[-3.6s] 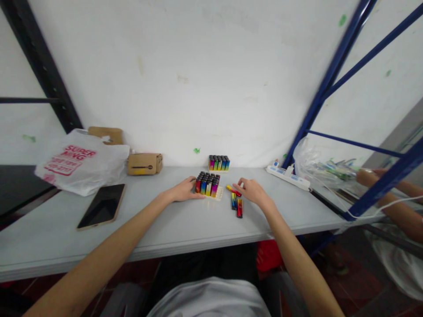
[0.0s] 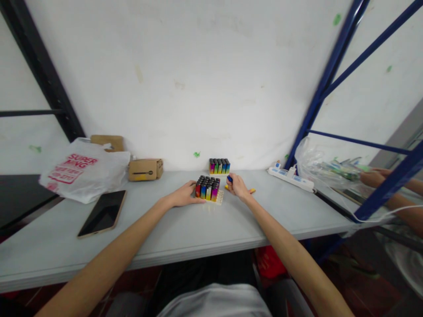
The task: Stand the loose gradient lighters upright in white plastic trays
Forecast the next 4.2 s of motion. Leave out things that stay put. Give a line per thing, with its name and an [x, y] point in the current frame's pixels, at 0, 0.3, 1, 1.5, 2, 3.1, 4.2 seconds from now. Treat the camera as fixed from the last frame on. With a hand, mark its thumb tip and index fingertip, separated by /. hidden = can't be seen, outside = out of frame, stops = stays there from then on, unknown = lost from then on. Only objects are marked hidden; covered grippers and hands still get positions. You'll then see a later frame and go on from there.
red-yellow gradient lighter: [229, 188] [229, 188] [231, 187] [232, 186] [234, 177] hidden [230, 178]

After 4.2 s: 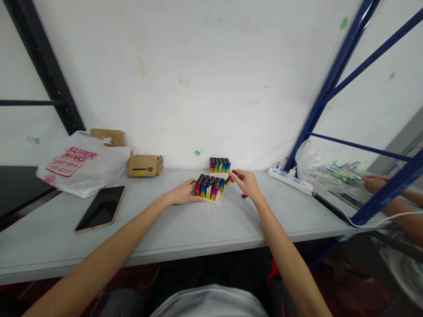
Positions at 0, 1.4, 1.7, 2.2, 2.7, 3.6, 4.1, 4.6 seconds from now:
red-yellow gradient lighter: [231, 177] [222, 186] stops
red-yellow gradient lighter: [245, 195] [245, 195] [245, 195] [248, 181] [249, 178] [261, 183] [252, 181] [227, 191]
right hand: [230, 173]/[232, 182] [236, 171]/[238, 179] [243, 181]/[249, 182] [243, 186]/[241, 182] [240, 179]/[239, 181] [237, 179]/[244, 189] [235, 181]/[234, 185] [226, 187]/[227, 193]

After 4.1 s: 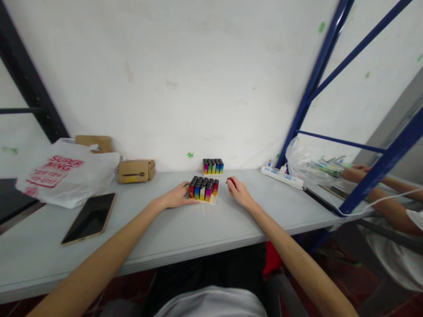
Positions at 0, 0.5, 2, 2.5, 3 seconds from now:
white tray of lighters: [204, 190] [204, 190] [214, 175] [213, 176] [211, 181]
red-yellow gradient lighter: [231, 181] [217, 192] [224, 172] [223, 174] [222, 178]
left hand: [199, 202]/[198, 191] [199, 203]/[198, 191] [216, 183]/[208, 175] [214, 184]/[208, 176] [209, 191]/[206, 178]
right hand: [228, 181]/[227, 186] [219, 188]/[221, 194] unknown

